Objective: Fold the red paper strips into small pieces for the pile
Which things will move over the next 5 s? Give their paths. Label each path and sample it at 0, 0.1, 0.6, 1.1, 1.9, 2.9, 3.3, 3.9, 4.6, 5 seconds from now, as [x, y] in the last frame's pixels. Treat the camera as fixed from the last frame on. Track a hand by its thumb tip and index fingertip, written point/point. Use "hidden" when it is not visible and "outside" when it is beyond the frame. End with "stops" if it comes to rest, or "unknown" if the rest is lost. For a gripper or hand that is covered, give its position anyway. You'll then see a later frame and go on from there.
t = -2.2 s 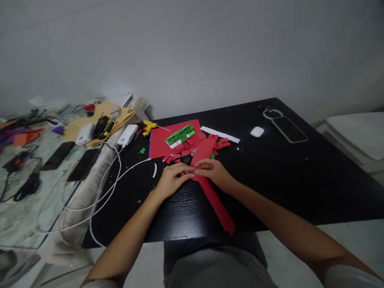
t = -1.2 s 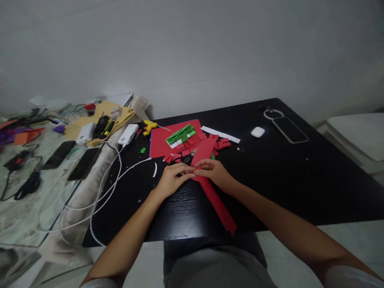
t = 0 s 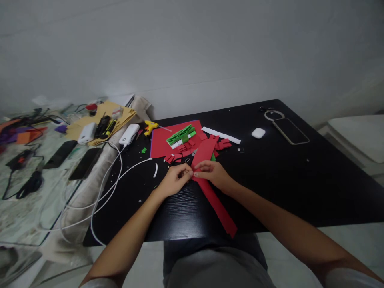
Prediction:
long narrow folded red paper strip: [215, 202] [215, 202] [212, 201] [211, 198] [209, 192] [197, 178] [196, 176] [197, 177] [191, 173] [185, 169]
left hand: [193, 172]/[192, 176] [193, 173]/[192, 177] [192, 172]/[190, 176] [190, 171]/[189, 175] [186, 169]/[185, 173] [181, 157]/[182, 159] [195, 168]/[191, 178] [196, 168]/[192, 174] [193, 166]/[189, 175] [184, 160]/[181, 168]
right hand: [193, 175]/[195, 170] [193, 175]/[195, 170] [194, 169]/[195, 174] [195, 167]/[193, 176] [193, 171]/[193, 178] [192, 173]/[193, 179] [193, 172]/[194, 177] stops

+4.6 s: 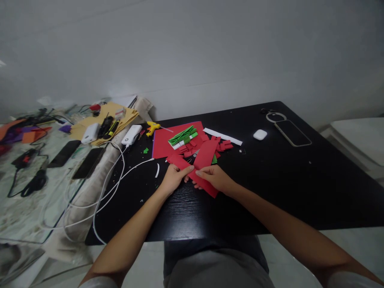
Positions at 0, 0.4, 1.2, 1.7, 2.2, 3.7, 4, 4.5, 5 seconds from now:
long narrow folded red paper strip: [193, 174] [187, 169] [179, 163] [178, 164] [176, 164] [183, 168] [183, 170] [197, 185] [190, 177]
left hand: [195, 166]/[190, 175] [186, 161]/[182, 169] [185, 160]/[184, 167] [196, 172]/[189, 178] [195, 170]/[191, 178] [195, 169]/[190, 177] [181, 158]/[181, 160] [191, 166]/[185, 174] [183, 160]/[180, 166]

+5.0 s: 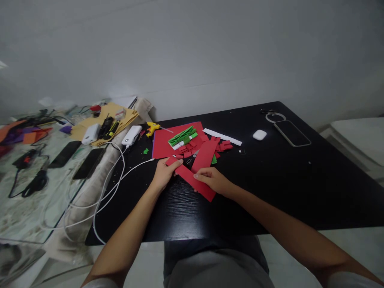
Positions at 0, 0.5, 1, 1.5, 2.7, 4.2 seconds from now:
long narrow folded red paper strip: [190, 178] [189, 177] [191, 178] [193, 179] [173, 163] [199, 186]
left hand: [183, 160]/[180, 166] [196, 170]/[192, 175] [180, 158]/[177, 166] [183, 159]/[180, 168] [171, 154]/[169, 159] [194, 169]/[190, 173]

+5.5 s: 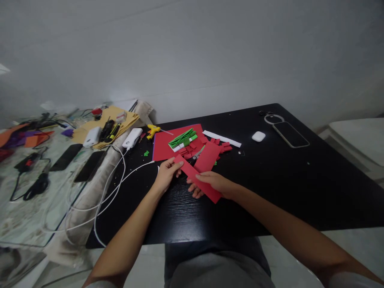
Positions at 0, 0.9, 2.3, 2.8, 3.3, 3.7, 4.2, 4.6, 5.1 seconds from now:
long narrow folded red paper strip: [197, 178] [187, 163] [193, 161] [199, 190] [200, 194] [202, 204] [208, 230] stops
left hand: [184, 162]/[182, 166] [178, 160]/[176, 161] [177, 164]/[174, 157] [184, 193]/[182, 189] [181, 196]/[182, 190] [187, 223]/[199, 210] [202, 249]/[208, 233] [200, 244]/[206, 237] [199, 244]/[206, 238]
right hand: [193, 174]/[187, 183] [199, 169]/[201, 164] [210, 160]/[212, 154] [218, 187]/[214, 183] [217, 191]/[208, 192] [217, 218]/[208, 210] [217, 241]/[212, 237] [221, 240]/[211, 242] [221, 241]/[211, 239]

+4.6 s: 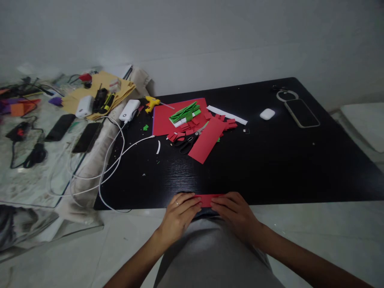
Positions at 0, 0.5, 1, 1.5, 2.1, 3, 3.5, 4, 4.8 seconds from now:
long narrow folded red paper strip: [205, 201] [206, 200] [208, 200] [209, 200] [206, 195] [209, 198] [206, 200] [206, 200] [206, 183]
left hand: [199, 209]/[205, 205] [197, 210]/[204, 205] [194, 213]/[203, 205] [195, 211]/[199, 193] [184, 211]/[186, 194] [200, 210]/[205, 198] [197, 209]/[200, 204] [196, 209]/[199, 204] [196, 195]/[200, 182]
right hand: [218, 207]/[208, 208] [218, 208]/[209, 206] [227, 211]/[220, 202] [238, 210]/[230, 201] [192, 219]/[185, 201] [227, 205]/[223, 193] [215, 209]/[204, 205] [211, 208]/[202, 204] [212, 192]/[203, 185]

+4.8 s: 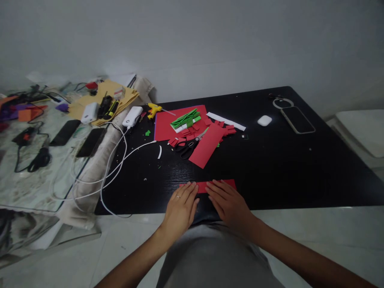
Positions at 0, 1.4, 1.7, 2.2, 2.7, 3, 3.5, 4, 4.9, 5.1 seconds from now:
long narrow folded red paper strip: [206, 187] [207, 205] [208, 206] [206, 205] stops
left hand: [196, 200]/[201, 187] [192, 213]/[196, 210] [193, 213]/[197, 211] [193, 212]/[196, 211] [196, 216]/[199, 201] [183, 214]/[188, 200] [181, 214]/[185, 201] [180, 215]/[185, 201] [181, 212]/[184, 200] [181, 211]/[184, 202]
right hand: [212, 197]/[203, 189] [199, 221]/[191, 210] [211, 220]/[200, 206] [234, 215]/[226, 204] [234, 216]/[226, 204] [235, 216]/[226, 204] [217, 226]/[215, 204] [194, 231]/[191, 206] [233, 213]/[228, 199] [234, 209]/[228, 203]

